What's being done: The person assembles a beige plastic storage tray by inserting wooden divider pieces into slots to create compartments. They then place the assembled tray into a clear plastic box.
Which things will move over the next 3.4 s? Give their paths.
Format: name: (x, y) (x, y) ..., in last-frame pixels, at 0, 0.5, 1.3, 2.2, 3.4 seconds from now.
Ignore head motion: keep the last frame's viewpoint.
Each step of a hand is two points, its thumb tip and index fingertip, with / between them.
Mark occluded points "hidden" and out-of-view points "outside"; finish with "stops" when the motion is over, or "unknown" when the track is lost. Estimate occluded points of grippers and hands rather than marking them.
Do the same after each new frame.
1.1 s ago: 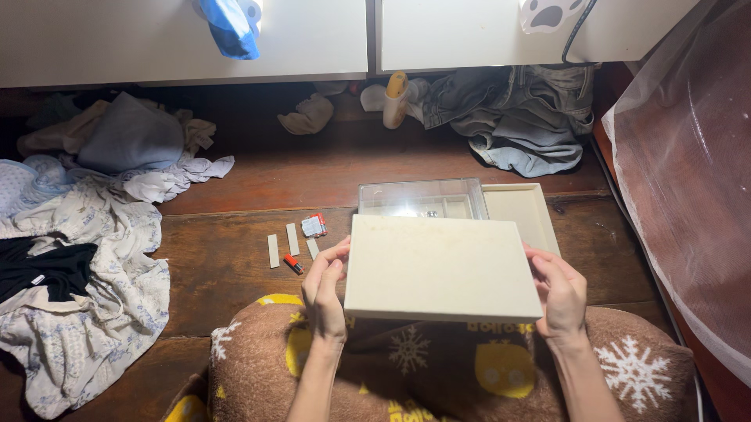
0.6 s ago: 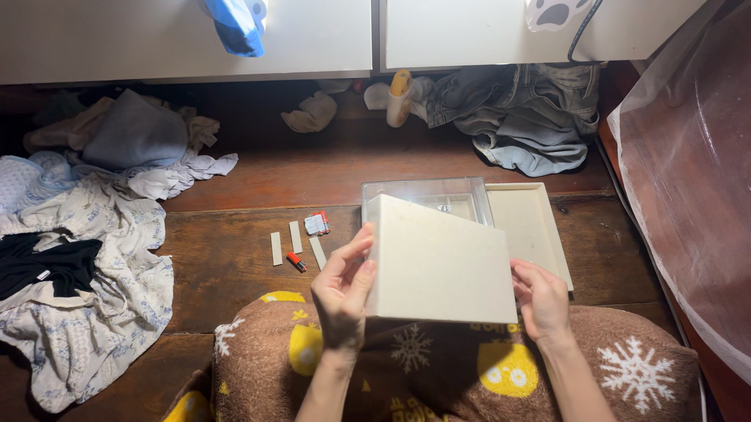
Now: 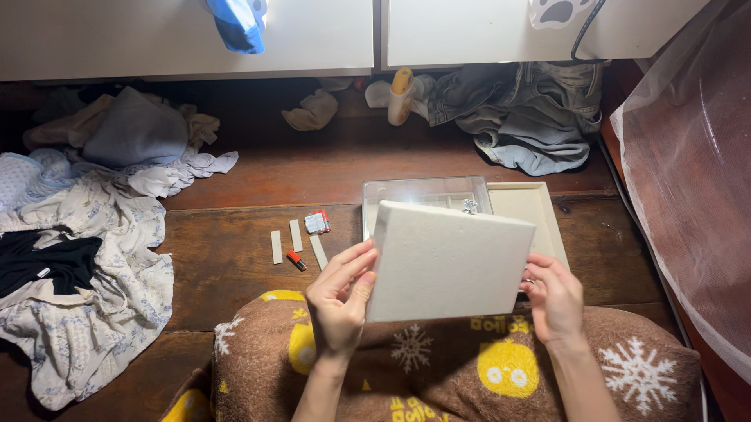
beige jewelry tray with ring rolls: (448, 261) (453, 249) (472, 264) (444, 185) (431, 205)
left hand: (371, 271)/(372, 252) (354, 275)/(357, 263) (364, 280)/(391, 289) (360, 222)/(357, 209) (364, 230)/(360, 219)
right hand: (532, 267)/(525, 258) (554, 262)/(555, 234) (551, 287)/(545, 262) (535, 204)/(531, 192) (504, 219)/(502, 211)

